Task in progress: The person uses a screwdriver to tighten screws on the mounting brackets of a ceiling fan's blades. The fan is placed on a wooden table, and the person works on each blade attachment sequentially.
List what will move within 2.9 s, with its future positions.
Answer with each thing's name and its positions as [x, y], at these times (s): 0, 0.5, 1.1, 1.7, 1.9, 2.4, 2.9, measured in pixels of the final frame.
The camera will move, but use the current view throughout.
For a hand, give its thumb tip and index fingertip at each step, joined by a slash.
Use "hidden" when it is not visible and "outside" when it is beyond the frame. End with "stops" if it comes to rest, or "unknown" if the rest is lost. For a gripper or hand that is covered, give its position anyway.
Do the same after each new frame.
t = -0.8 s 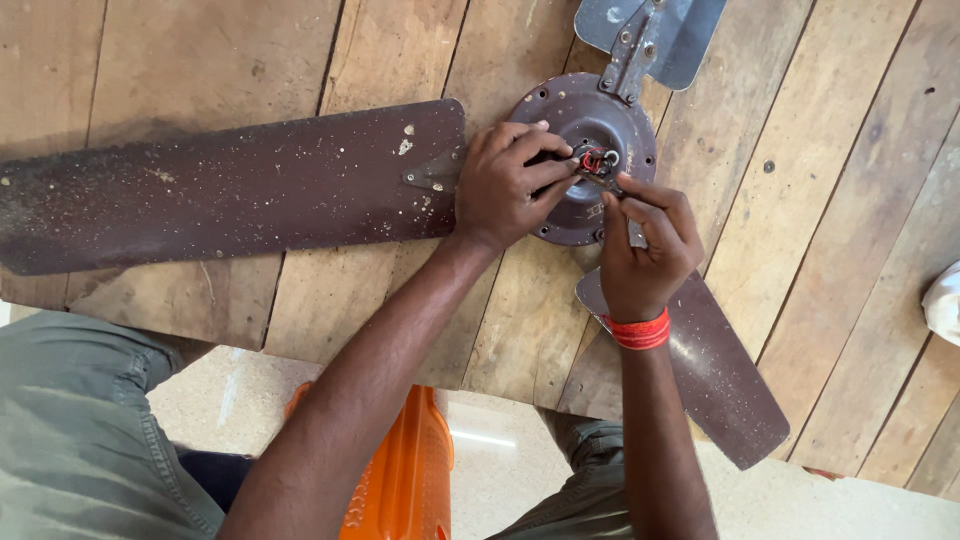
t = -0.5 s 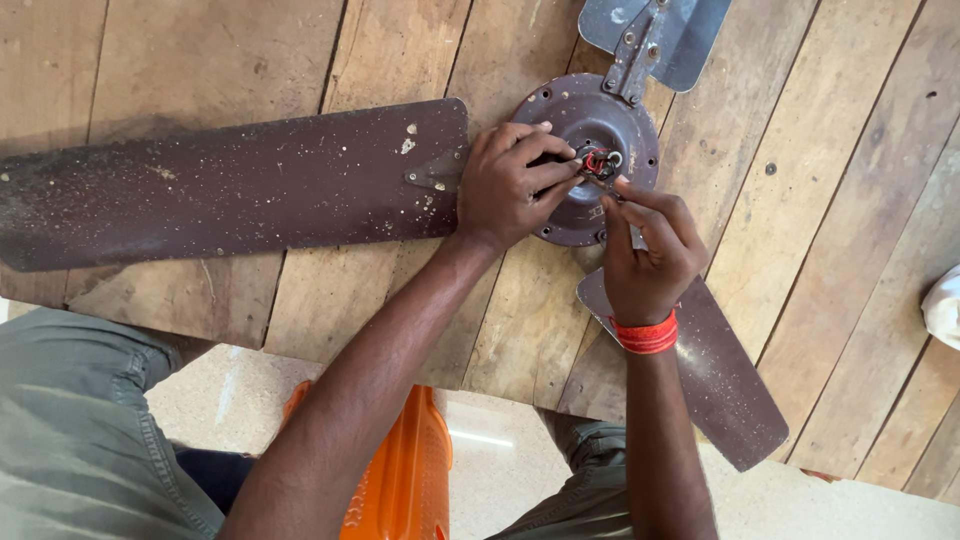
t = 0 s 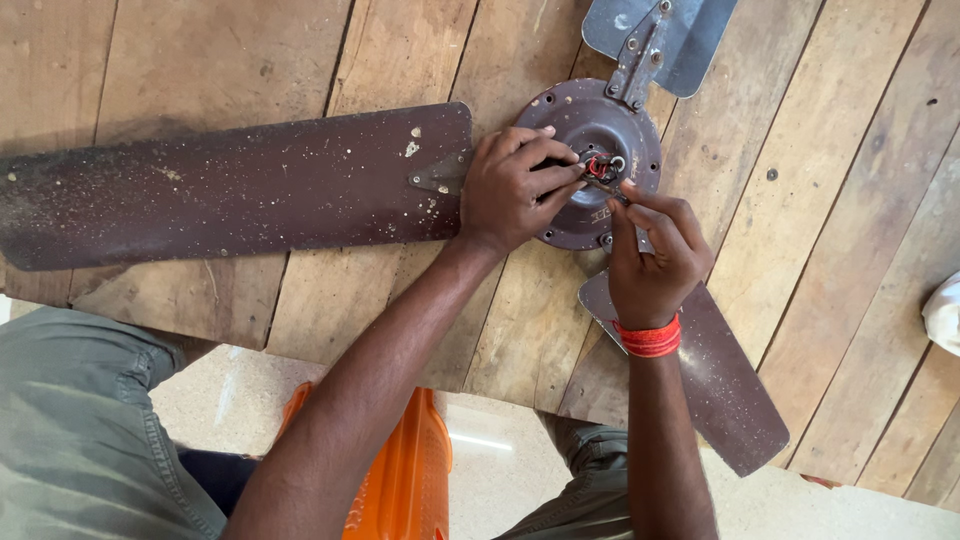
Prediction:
small flat metal hand tool: [618, 199] [625, 201] hidden hidden hidden [510, 263] [512, 258]
left hand: [579, 182]/[576, 174] [582, 185]/[579, 170] [583, 186]/[601, 162] [584, 187]/[606, 172] [588, 194]/[602, 173] [588, 197]/[614, 175] [587, 191]/[620, 177]
right hand: [613, 201]/[624, 209] [622, 196]/[620, 191] [605, 206]/[603, 200] [603, 192]/[616, 188] [527, 262]/[569, 247] [481, 263]/[535, 243] [482, 257]/[538, 239]

